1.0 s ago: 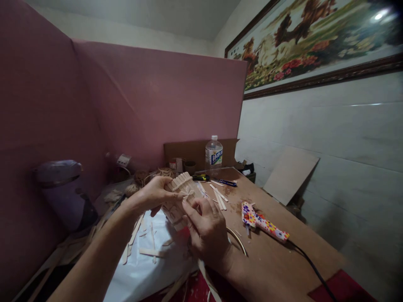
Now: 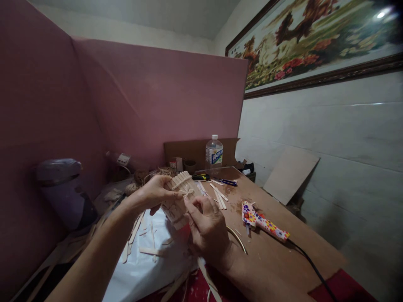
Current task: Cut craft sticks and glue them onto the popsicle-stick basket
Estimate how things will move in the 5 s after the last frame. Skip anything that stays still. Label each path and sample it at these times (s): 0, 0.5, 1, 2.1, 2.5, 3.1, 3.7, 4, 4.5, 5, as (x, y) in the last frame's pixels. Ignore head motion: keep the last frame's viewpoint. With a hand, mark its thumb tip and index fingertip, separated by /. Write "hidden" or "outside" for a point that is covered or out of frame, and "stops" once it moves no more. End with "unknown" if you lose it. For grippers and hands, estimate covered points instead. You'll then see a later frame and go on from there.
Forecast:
popsicle-stick basket with red lining: (180, 201) (180, 201) (181, 202) (180, 202) (180, 202) (179, 203) (179, 206) (179, 208) (181, 210) (184, 210)
left hand: (186, 196)/(178, 194) (186, 193)/(183, 182) (186, 198)/(179, 187) (188, 196)/(183, 184) (184, 197)/(181, 185) (186, 197)/(181, 186) (185, 198)/(180, 186) (186, 200)/(181, 188) (188, 201)/(183, 191) (187, 201)/(184, 191)
right hand: (190, 215)/(184, 197) (189, 215)/(184, 198) (189, 216)/(183, 197) (190, 217)/(182, 197) (190, 218)/(182, 199) (190, 217)/(182, 198) (191, 211)/(184, 196) (187, 206)/(181, 199) (197, 205)/(191, 209) (235, 222)/(230, 224)

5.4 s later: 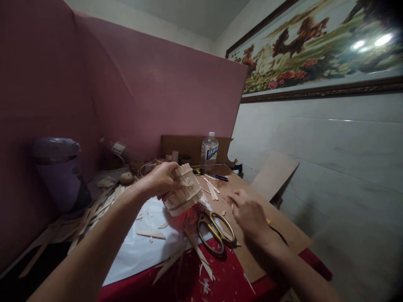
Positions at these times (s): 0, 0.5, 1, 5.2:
floral hot glue gun: (267, 221) (248, 208) (262, 200) (185, 203)
right hand: (236, 201)/(228, 199) (249, 212)/(245, 201) (264, 200)/(259, 202) (201, 223)/(195, 214)

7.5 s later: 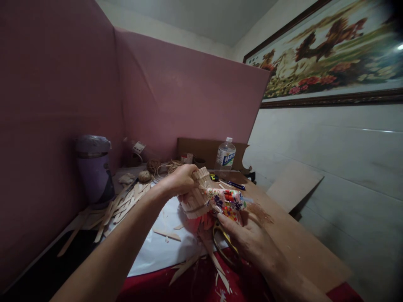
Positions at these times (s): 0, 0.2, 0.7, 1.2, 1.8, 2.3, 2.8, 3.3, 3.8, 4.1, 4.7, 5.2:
floral hot glue gun: (229, 205) (228, 201) (227, 199) (255, 191) (258, 214) (262, 216) (266, 219) stops
right hand: (221, 213)/(212, 211) (221, 210)/(213, 210) (219, 205)/(215, 211) (252, 196)/(252, 211) (264, 217)/(260, 207) (245, 221)/(244, 223) (221, 197)/(213, 196) (210, 190)/(202, 190) (206, 187)/(201, 189) (207, 187)/(204, 189) (210, 207)/(201, 191) (209, 205)/(200, 189)

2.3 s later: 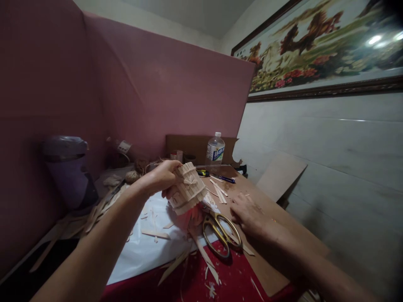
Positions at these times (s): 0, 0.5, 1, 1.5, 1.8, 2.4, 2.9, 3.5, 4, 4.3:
right hand: (234, 214)/(233, 216) (208, 194)/(200, 193) (197, 187)/(189, 187) (193, 185)/(189, 187) (194, 184)/(191, 186) (197, 204)/(188, 189) (197, 202)/(188, 187) (198, 201)/(187, 187) (201, 197)/(192, 183) (199, 198)/(190, 184)

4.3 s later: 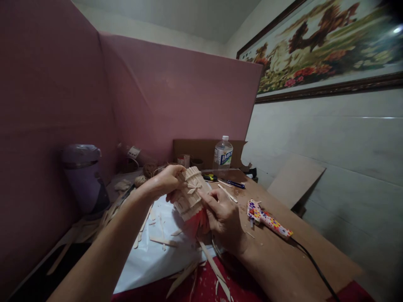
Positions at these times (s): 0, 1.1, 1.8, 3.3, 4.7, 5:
thin wooden craft stick: hidden hidden hidden (168, 224) (194, 219) (195, 213)
left hand: (192, 186)/(191, 179) (189, 183)/(188, 175) (186, 185)/(183, 180) (161, 230)/(159, 236) (195, 226)/(190, 237) (193, 225)/(190, 235)
right hand: (207, 205)/(198, 190) (208, 199)/(205, 189) (209, 197)/(208, 191) (203, 204)/(204, 209) (199, 206)/(196, 214) (199, 209)/(200, 214)

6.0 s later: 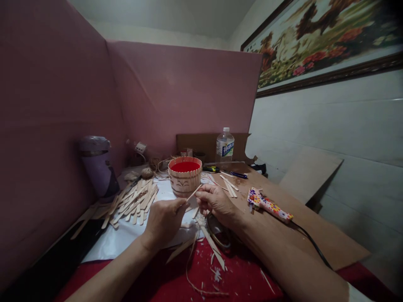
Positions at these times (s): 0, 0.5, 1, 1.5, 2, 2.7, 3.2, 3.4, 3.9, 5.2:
thin wooden craft stick: (193, 193) (193, 198) (193, 191) (192, 200) (192, 202) (191, 210) (193, 201) (189, 203) (189, 197) (173, 203)
left hand: (187, 204)/(187, 206) (192, 205)/(191, 213) (193, 200)/(193, 212) (197, 203)/(197, 211) (196, 201)/(193, 214) (179, 192)/(179, 199) (197, 201)/(198, 211) (195, 205)/(195, 216) (189, 196)/(189, 205) (166, 203)/(168, 205)
right hand: (196, 194)/(197, 197) (198, 196)/(199, 200) (200, 185)/(199, 191) (192, 193)/(196, 203) (193, 195)/(193, 203) (199, 186)/(198, 194) (193, 191)/(194, 200) (189, 196)/(194, 203) (202, 182)/(206, 192) (214, 199)/(216, 198)

